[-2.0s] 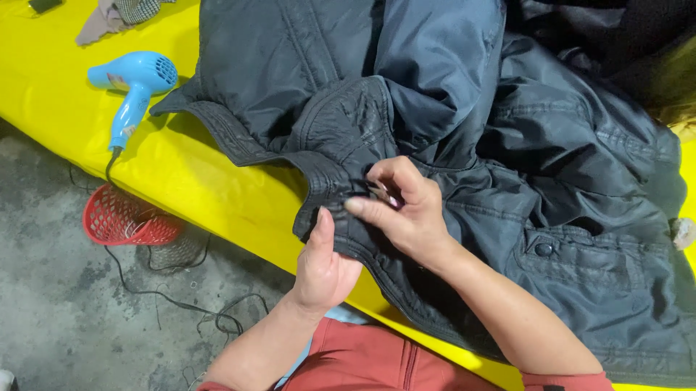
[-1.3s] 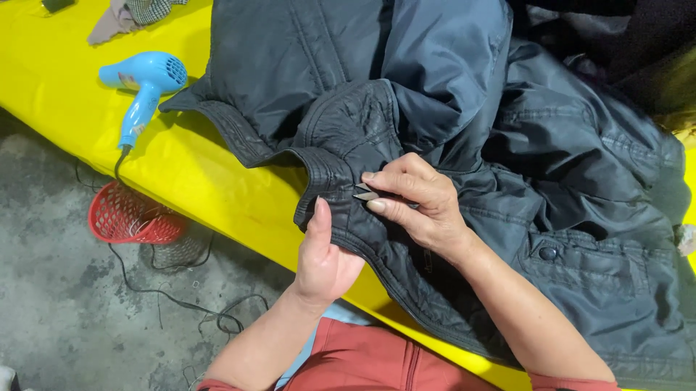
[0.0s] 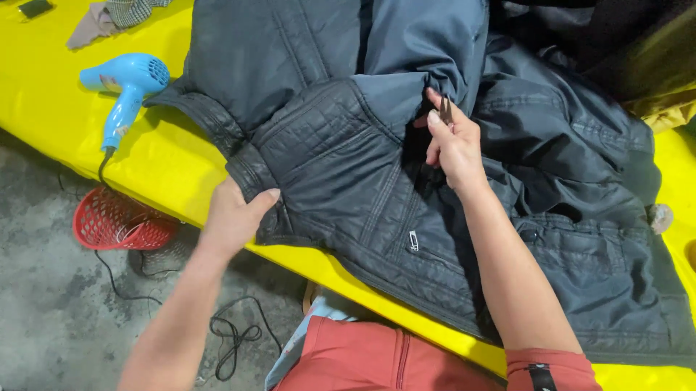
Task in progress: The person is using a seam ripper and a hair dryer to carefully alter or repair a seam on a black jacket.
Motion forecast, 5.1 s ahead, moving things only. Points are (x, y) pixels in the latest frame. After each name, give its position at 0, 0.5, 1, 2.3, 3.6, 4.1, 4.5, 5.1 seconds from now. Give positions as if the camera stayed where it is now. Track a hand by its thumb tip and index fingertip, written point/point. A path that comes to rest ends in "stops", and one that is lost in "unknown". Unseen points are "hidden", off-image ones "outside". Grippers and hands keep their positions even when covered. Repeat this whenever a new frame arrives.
black padded jacket: (424, 168) (422, 167) (424, 165) (427, 157) stops
small metal thread snips: (446, 114) (448, 118) (412, 127) (390, 158) (397, 169) (380, 183) (413, 156) (375, 159)
left hand: (275, 193)/(267, 185) (391, 136)/(361, 81) (381, 112)/(385, 122) (365, 115)/(370, 130) (368, 110)/(365, 129) stops
right hand: (436, 117)/(433, 94) (430, 117)/(432, 87) (388, 129)/(407, 94) (384, 169)/(383, 146) (377, 162)/(377, 168) (374, 163)/(371, 162) (381, 177)/(381, 157) (372, 170)/(373, 149)

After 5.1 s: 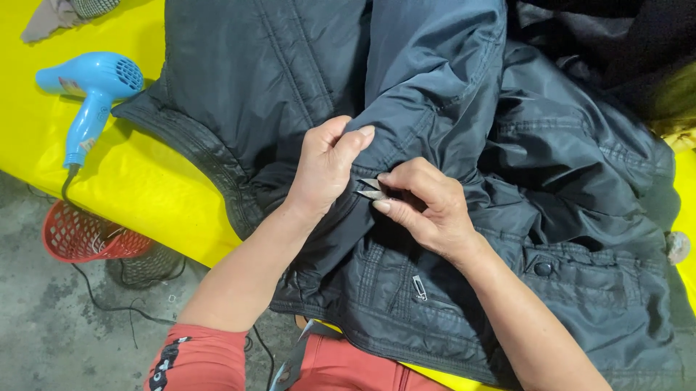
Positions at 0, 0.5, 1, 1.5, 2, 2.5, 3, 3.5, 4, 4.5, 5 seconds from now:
small metal thread snips: (380, 191) (380, 190) (389, 208) (394, 207) (459, 153) (448, 155) (432, 171) (441, 165) (430, 170) (434, 170) (415, 180)
left hand: (370, 129)/(363, 154) (369, 130)/(362, 156) (374, 133)/(366, 155) (373, 132)/(368, 151) (372, 133)/(370, 147) (374, 137)/(374, 144) (379, 134)/(380, 139) (371, 133)/(374, 136) (380, 141)/(383, 137) (386, 165)/(388, 157) (374, 152)/(384, 148)
right hand: (376, 203)/(378, 179) (380, 197)/(380, 183) (375, 192)/(368, 182) (383, 193)/(373, 193) (426, 149)/(425, 164) (408, 162)/(418, 153) (394, 176)/(406, 156) (407, 172)/(415, 158) (394, 166)/(406, 165) (396, 168)/(407, 155) (404, 190)/(404, 162)

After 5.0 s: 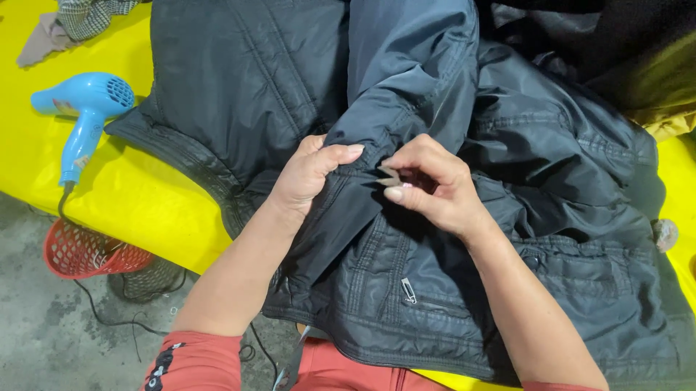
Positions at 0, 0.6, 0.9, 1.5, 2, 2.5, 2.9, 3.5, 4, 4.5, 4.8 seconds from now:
small metal thread snips: (397, 180) (387, 179) (422, 175) (416, 178) (411, 170) (422, 172) (434, 163) (433, 159) (422, 166) (440, 158) (409, 181)
left hand: (358, 155)/(367, 151) (360, 158)/(368, 154) (362, 156)/(370, 153) (360, 161)/(368, 157) (359, 155)/(368, 150) (341, 143)/(353, 140) (375, 161)/(329, 102) (388, 195)/(406, 161) (383, 195)/(391, 152) (384, 194)/(387, 144) (381, 186)/(385, 140)
right hand: (386, 191)/(385, 163) (381, 187)/(383, 170) (392, 186)/(393, 158) (381, 182)/(386, 174) (383, 175)/(401, 147) (393, 178)/(396, 163) (401, 169)/(407, 171) (402, 174)/(409, 174) (386, 167)/(395, 165) (409, 172)/(422, 130) (399, 200)/(394, 166)

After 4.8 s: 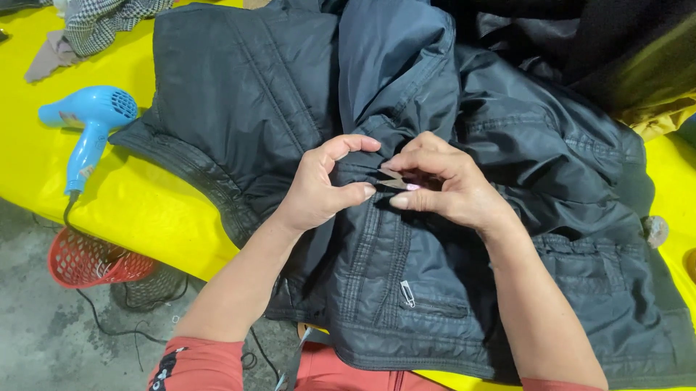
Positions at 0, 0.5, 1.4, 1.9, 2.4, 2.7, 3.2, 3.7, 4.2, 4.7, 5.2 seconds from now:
small metal thread snips: (401, 182) (393, 179) (403, 186) (413, 173) (428, 170) (427, 163) (423, 170) (433, 153) (404, 181) (397, 178) (420, 172)
left hand: (375, 188)/(378, 144) (374, 191)/(378, 145) (376, 191)/(383, 143) (369, 185)/(377, 143) (368, 184)/(377, 145) (388, 207)/(377, 147) (379, 201)/(394, 162) (383, 201)/(387, 166) (377, 189)/(369, 164) (377, 189)/(365, 164) (377, 192)/(369, 159)
right hand: (392, 202)/(387, 169) (385, 189)/(386, 166) (386, 171)/(382, 168) (384, 185)/(393, 166) (402, 186)/(403, 179) (401, 177)/(404, 177) (392, 183)/(395, 149) (399, 182)/(407, 142) (397, 197)/(391, 169) (390, 187)/(390, 165) (387, 185)/(392, 157)

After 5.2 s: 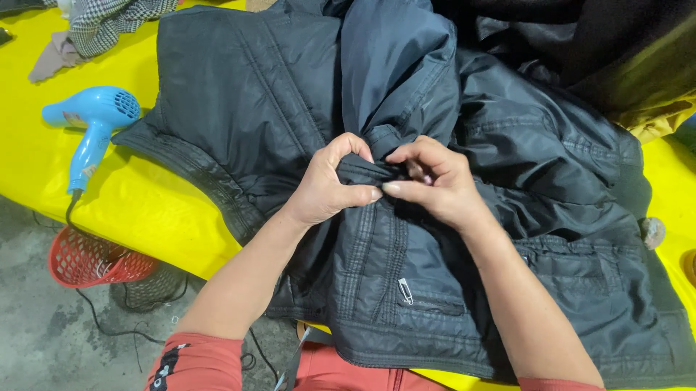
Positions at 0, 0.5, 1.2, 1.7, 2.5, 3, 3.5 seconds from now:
small metal thread snips: (420, 174) (393, 183) (384, 204) (414, 175) (406, 166) (350, 200) (347, 201)
left hand: (377, 194)/(369, 161) (363, 162)/(362, 128) (309, 199)/(310, 180) (307, 175)/(305, 180) (326, 169)/(323, 182) (326, 173)/(323, 177) (318, 183)/(315, 176)
right hand: (387, 187)/(391, 159) (370, 186)/(379, 161) (365, 187)/(356, 155) (388, 196)/(400, 187) (384, 189)/(381, 141) (347, 214)/(342, 180) (347, 215)/(351, 197)

